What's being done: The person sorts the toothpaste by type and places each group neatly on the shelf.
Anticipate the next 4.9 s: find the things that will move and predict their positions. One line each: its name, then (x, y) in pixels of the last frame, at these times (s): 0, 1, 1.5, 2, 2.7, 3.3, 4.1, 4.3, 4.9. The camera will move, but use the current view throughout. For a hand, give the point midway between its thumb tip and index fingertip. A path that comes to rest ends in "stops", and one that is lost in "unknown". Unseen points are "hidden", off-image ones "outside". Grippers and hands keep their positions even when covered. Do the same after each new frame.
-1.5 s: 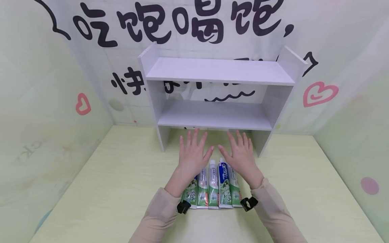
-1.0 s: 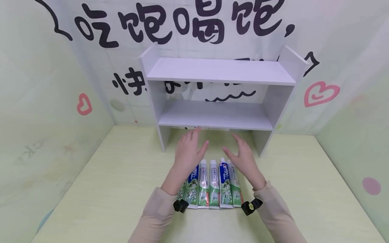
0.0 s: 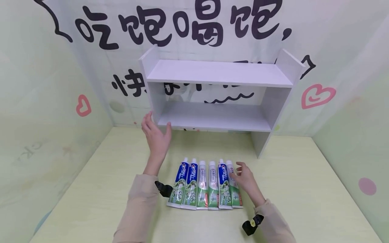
white and green toothpaste tube: (235, 187) (236, 188) (236, 188) (237, 183) (239, 164) (247, 135) (247, 122) (246, 120) (244, 119)
right hand: (227, 168) (226, 183) (227, 185) (229, 180) (230, 160) (240, 132) (240, 119) (239, 117) (237, 116)

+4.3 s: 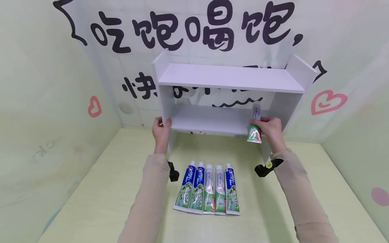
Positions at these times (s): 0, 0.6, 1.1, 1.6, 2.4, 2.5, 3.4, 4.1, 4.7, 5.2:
right hand: (247, 121) (245, 121) (245, 120) (244, 120) (252, 120) (251, 121) (238, 155) (226, 176) (223, 182) (223, 189)

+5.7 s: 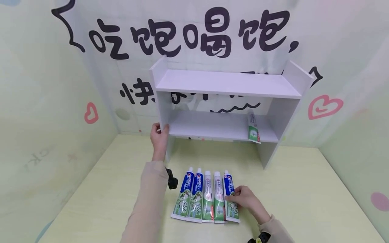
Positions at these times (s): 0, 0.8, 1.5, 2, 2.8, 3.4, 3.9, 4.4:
blue and green Crest toothpaste tube: (230, 196) (237, 189) (239, 166) (243, 154) (255, 130) (262, 115) (266, 102) (271, 85)
right hand: (223, 196) (229, 187) (232, 164) (235, 153) (248, 129) (255, 114) (258, 102) (263, 84)

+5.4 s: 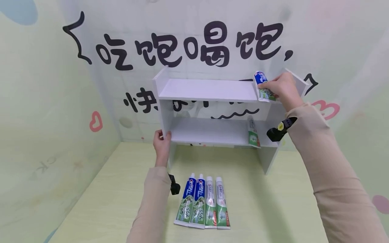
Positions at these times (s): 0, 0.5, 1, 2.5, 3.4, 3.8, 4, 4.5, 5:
right hand: (256, 87) (256, 88) (262, 78) (252, 133) (236, 161) (230, 170) (226, 174) (220, 184) (216, 191)

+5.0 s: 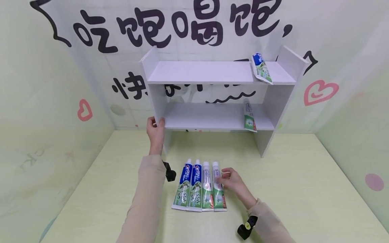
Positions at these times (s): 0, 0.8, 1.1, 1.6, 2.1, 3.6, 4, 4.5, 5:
white and green toothpaste tube: (218, 187) (218, 187) (218, 187) (218, 186) (219, 187) (217, 165) (216, 157) (217, 141) (219, 130)
right hand: (212, 175) (209, 179) (209, 180) (209, 183) (210, 182) (209, 159) (208, 151) (210, 136) (212, 124)

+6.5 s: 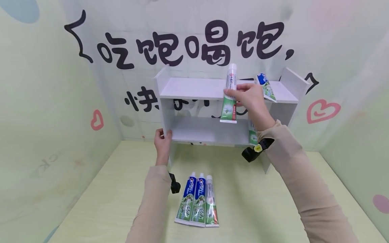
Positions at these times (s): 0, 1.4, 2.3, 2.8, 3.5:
white and green toothpaste tube: (230, 95) (230, 88) (230, 88) (228, 87) (236, 109)
right hand: (223, 91) (223, 85) (224, 86) (222, 88) (231, 111)

